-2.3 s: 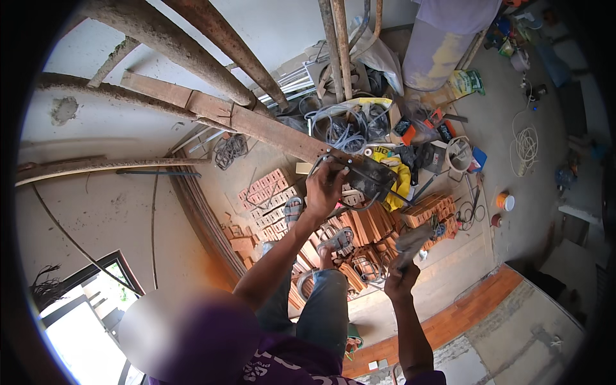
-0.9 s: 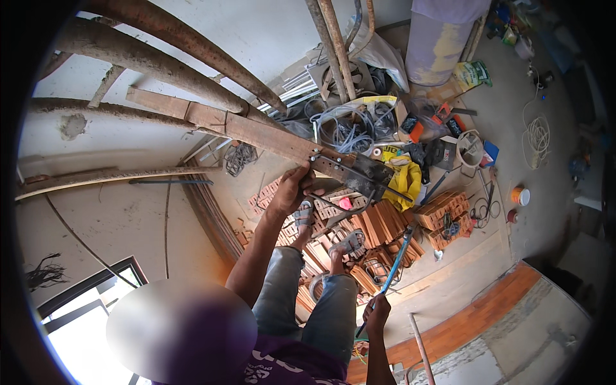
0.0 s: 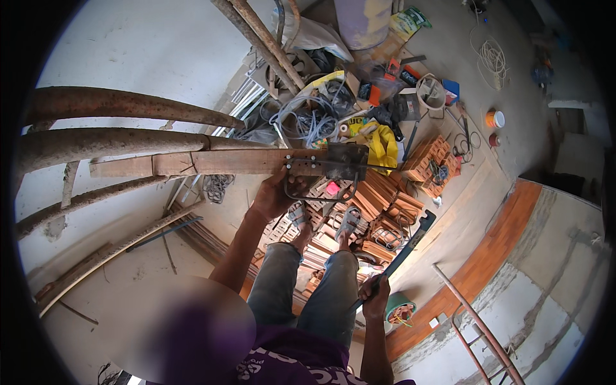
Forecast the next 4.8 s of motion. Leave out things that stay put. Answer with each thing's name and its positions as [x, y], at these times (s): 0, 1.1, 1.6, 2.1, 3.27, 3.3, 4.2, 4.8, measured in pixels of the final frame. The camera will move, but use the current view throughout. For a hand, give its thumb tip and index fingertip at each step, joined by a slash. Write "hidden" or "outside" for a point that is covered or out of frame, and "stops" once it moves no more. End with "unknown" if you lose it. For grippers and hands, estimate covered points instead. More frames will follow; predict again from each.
blue metal rebar bending lever: [397, 262] [421, 144] [389, 114] [384, 116] [393, 115] stops
left hand: [282, 166]/[290, 176] [283, 170]/[290, 181] [284, 167]/[291, 182] [283, 166]/[290, 181] [306, 191]/[327, 198] [306, 191]/[327, 198] [307, 189]/[326, 198] [300, 187]/[295, 179]
right hand: [387, 275]/[374, 282] [443, 160]/[449, 160] [401, 108]/[399, 87] [395, 107]/[390, 85] [404, 111]/[399, 87] [404, 111]/[400, 87] [403, 112]/[399, 89] [403, 115]/[406, 91]

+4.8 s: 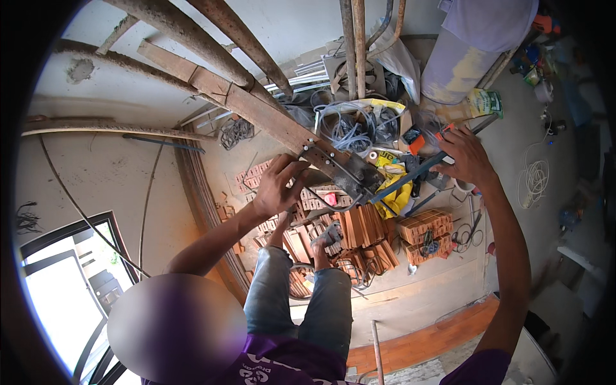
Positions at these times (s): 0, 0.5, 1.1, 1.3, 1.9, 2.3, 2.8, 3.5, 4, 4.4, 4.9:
left hand: [306, 173]/[306, 163] [326, 146]/[313, 127] [327, 143]/[314, 132] [326, 142]/[312, 130] [328, 210]/[333, 179] [329, 194]/[349, 171] [329, 200]/[351, 168] [330, 201]/[351, 169] [333, 201]/[351, 169] [334, 203]/[352, 171] [337, 205]/[349, 172]
right hand: [435, 171]/[450, 152] [435, 171]/[453, 152] [436, 170]/[447, 149] [443, 159]/[458, 142] [450, 161]/[459, 141] [449, 162]/[462, 144] [450, 162]/[457, 138] [457, 157]/[463, 137] [459, 151]/[467, 129] [451, 150]/[460, 129] [454, 161]/[464, 141]

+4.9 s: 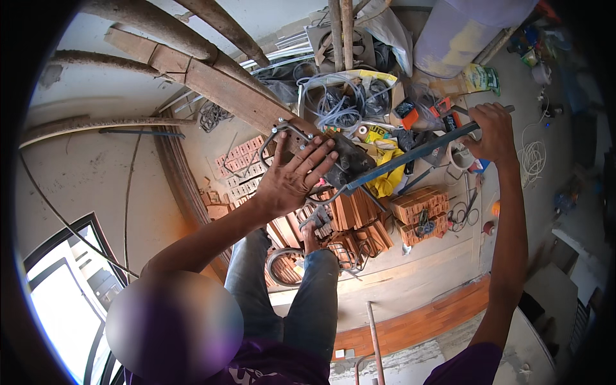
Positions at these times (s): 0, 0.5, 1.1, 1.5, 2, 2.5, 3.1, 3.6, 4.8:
blue metal rebar bending lever: [429, 146] [436, 148] [434, 156] [437, 172] [439, 162] [441, 162] [440, 147] [437, 147] [438, 152]
left hand: [322, 192]/[334, 153] [326, 187]/[339, 154] [320, 189]/[334, 155] [316, 182]/[333, 154] [319, 186]/[334, 154] [338, 200]/[334, 149] [341, 198]/[336, 147] [333, 207]/[333, 149] [329, 207]/[338, 150]
right hand: [459, 141]/[471, 117] [462, 146]/[480, 129] [461, 152]/[479, 137] [463, 176]/[480, 165] [471, 164]/[488, 154] [471, 164]/[489, 153] [470, 147]/[486, 126] [467, 146]/[484, 132] [466, 153]/[485, 134]

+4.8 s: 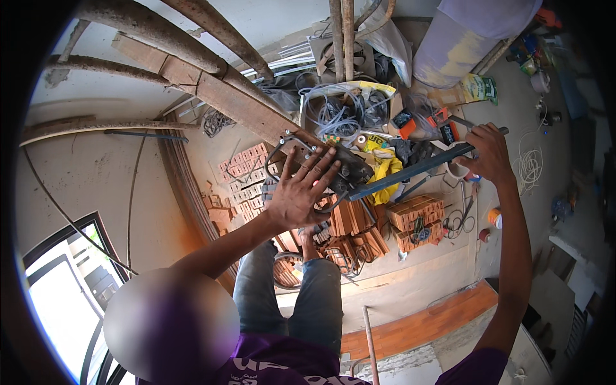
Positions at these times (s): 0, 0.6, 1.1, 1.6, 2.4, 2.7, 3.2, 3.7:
blue metal rebar bending lever: [429, 164] [427, 164] [426, 169] [427, 176] [426, 189] [413, 213] [428, 201] [416, 208]
right hand: [455, 164]/[474, 147] [455, 163]/[473, 151] [455, 169]/[471, 160] [453, 175]/[469, 162] [469, 190]/[485, 187] [454, 226]/[469, 226] [470, 214]/[486, 213] [455, 223]/[470, 226]

